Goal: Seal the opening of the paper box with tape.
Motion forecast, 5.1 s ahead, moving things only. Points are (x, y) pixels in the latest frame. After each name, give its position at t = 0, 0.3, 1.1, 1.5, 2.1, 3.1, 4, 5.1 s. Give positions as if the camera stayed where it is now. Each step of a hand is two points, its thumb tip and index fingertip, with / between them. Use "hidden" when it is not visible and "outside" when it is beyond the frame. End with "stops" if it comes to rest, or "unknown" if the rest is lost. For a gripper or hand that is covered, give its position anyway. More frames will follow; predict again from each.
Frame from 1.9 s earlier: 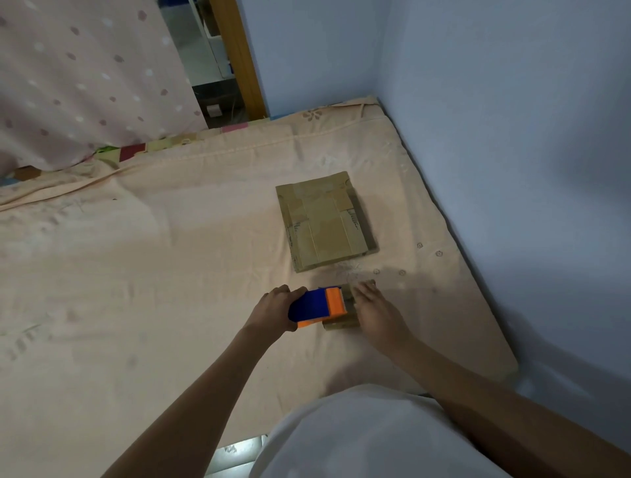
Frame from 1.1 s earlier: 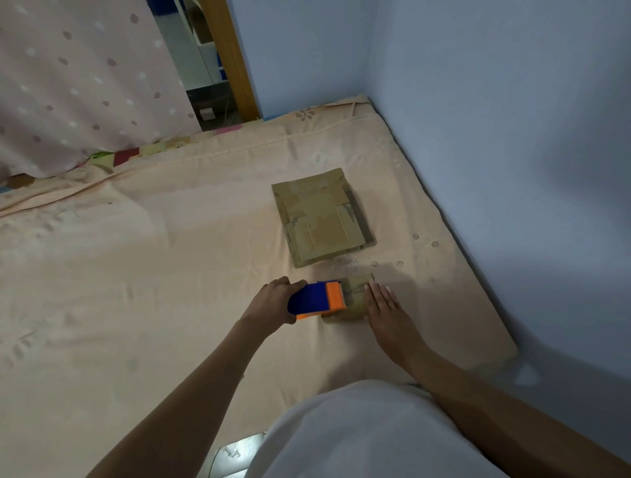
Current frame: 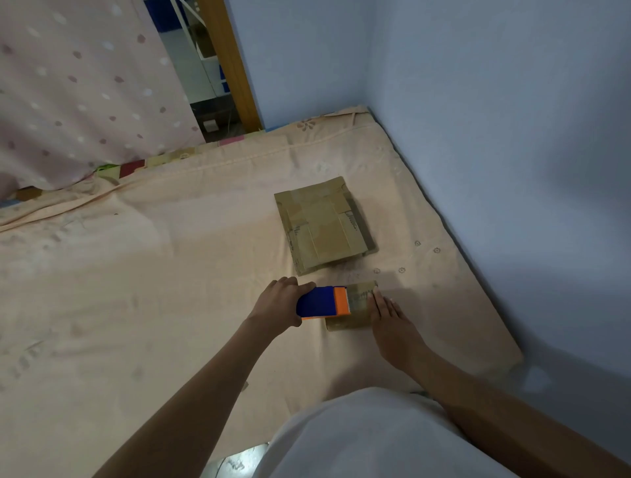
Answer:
blue and orange tape dispenser: (321, 303) (321, 303) (322, 302) (321, 302) (321, 303) (317, 303) (305, 302) (307, 303)
left hand: (299, 312)/(314, 281) (299, 312)/(313, 281) (300, 310)/(314, 279) (300, 313)/(313, 279) (300, 313)/(312, 280) (300, 324)/(315, 297) (286, 315)/(304, 291) (285, 316)/(306, 295)
right hand: (382, 325)/(376, 291) (383, 319)/(375, 288) (379, 332)/(367, 305) (370, 329)/(359, 308) (361, 328)/(356, 298) (359, 324)/(354, 299) (361, 327)/(352, 301) (375, 327)/(362, 303)

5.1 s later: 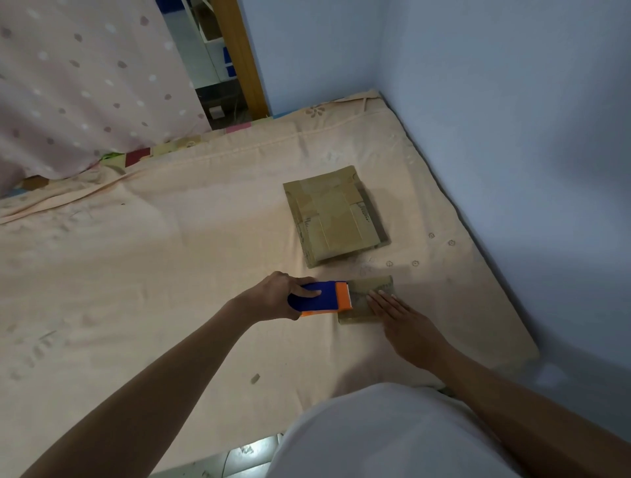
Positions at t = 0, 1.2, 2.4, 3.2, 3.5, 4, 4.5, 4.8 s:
blue and orange tape dispenser: (319, 298) (317, 298) (310, 300) (310, 299) (309, 299) (308, 298) (289, 298) (295, 300)
left hand: (297, 311)/(317, 289) (295, 314)/(314, 289) (287, 315)/(307, 293) (288, 314)/(309, 291) (286, 314)/(307, 292) (285, 313)/(307, 290) (268, 312)/(291, 290) (275, 309)/(297, 289)
right hand: (388, 323)/(375, 297) (360, 308)/(357, 291) (365, 308)/(360, 291) (348, 315)/(346, 292) stops

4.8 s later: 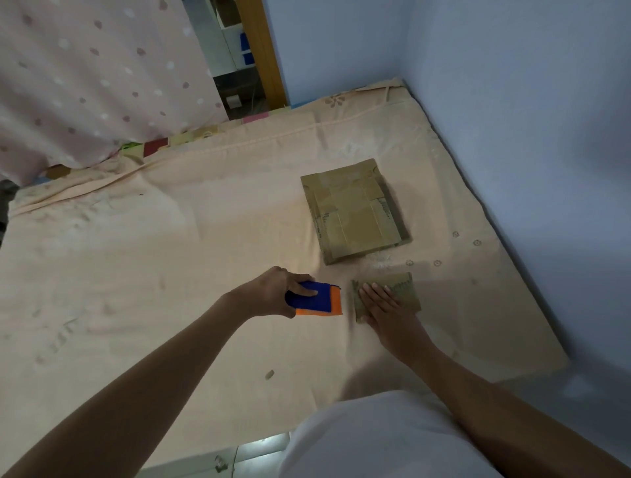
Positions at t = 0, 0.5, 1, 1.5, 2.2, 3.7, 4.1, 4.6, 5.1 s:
blue and orange tape dispenser: (313, 299) (320, 296) (307, 273) (315, 301) (310, 304) stops
small cardboard box: (385, 298) (385, 298) (385, 298) (385, 298) (386, 298) (386, 296) (381, 290) stops
left hand: (292, 307)/(315, 288) (320, 299)/(334, 282) (305, 290)/(302, 278) (329, 327)/(336, 309) (357, 300)/(362, 296) (364, 297)/(363, 308) (348, 274)/(362, 282) (361, 288)/(359, 278) (362, 292)/(356, 288)
right hand: (368, 314)/(366, 293) (368, 305)/(366, 291) (366, 305)/(367, 292) (363, 304)/(367, 293) (384, 309)/(364, 288) (374, 265)/(376, 264) (391, 255)/(391, 267) (391, 279)/(388, 275) (379, 297)/(383, 281)

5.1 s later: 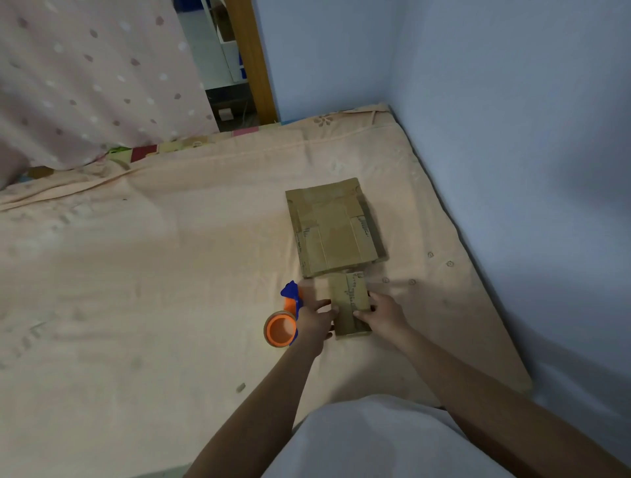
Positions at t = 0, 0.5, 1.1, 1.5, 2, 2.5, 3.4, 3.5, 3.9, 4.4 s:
blue and orange tape dispenser: (285, 317) (287, 314) (295, 318) (292, 310) (293, 295) (295, 289) (306, 295) (312, 296) (321, 309) (327, 315)
left hand: (336, 307)/(331, 302) (298, 325)/(291, 325) (275, 330)/(284, 311) (292, 333)/(288, 314) (287, 321)/(286, 298) (288, 309)/(285, 283) (294, 311)/(296, 284) (298, 312)/(300, 285) (307, 325)/(311, 295) (300, 340)/(324, 306)
right hand: (352, 312)/(358, 296) (354, 313)/(358, 298) (353, 312)/(359, 296) (353, 312)/(358, 297) (352, 311)/(357, 299) (357, 306)/(359, 302) (376, 278)/(369, 284) (362, 276)/(358, 286) (356, 299)/(345, 295) (364, 305)/(359, 301)

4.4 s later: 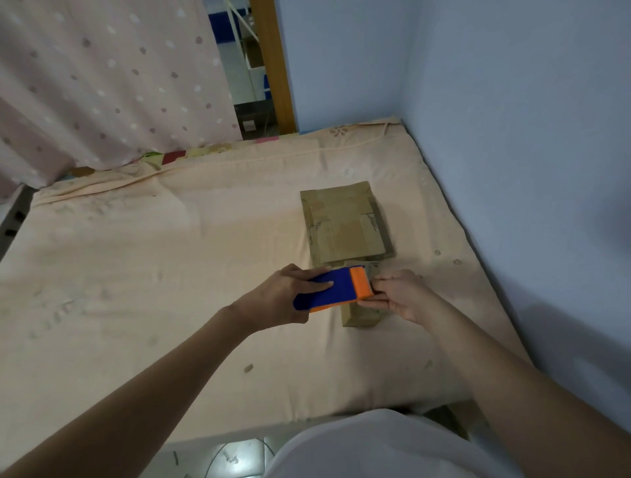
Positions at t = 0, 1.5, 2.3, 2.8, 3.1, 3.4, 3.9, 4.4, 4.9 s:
blue and orange tape dispenser: (332, 288) (331, 287) (336, 301) (346, 292) (343, 295) (343, 291) (341, 293) (330, 297) (338, 297)
left hand: (307, 310)/(331, 280) (310, 306)/(328, 279) (313, 319)/(333, 293) (329, 308)/(342, 281) (325, 309)/(341, 283) (324, 311)/(341, 284) (327, 311)/(339, 287) (316, 315)/(329, 291) (325, 309)/(337, 290)
right hand: (368, 286)/(364, 284) (370, 286)/(367, 286) (381, 303)/(380, 304) (389, 296)/(388, 297) (388, 298)/(387, 298) (387, 294)/(386, 295) (383, 297)/(381, 299) (388, 303)/(387, 305) (391, 306)/(395, 306)

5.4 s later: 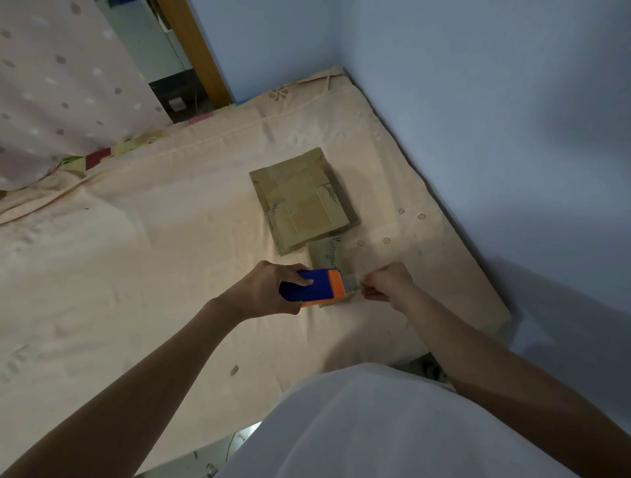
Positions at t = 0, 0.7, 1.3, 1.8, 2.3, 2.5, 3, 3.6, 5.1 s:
left hand: (297, 304)/(309, 281) (291, 309)/(301, 288) (290, 306)/(299, 286) (297, 300)/(303, 282) (303, 296)/(309, 277) (299, 299)/(306, 280) (300, 302)/(306, 286) (303, 301)/(304, 285) (293, 306)/(298, 288)
right hand: (361, 282)/(364, 283) (358, 280)/(356, 280) (348, 282)/(351, 274) (338, 287)/(357, 267) (345, 285)/(356, 269) (345, 284)/(356, 268) (357, 266)/(358, 264) (355, 282)/(351, 249) (347, 278)/(343, 260)

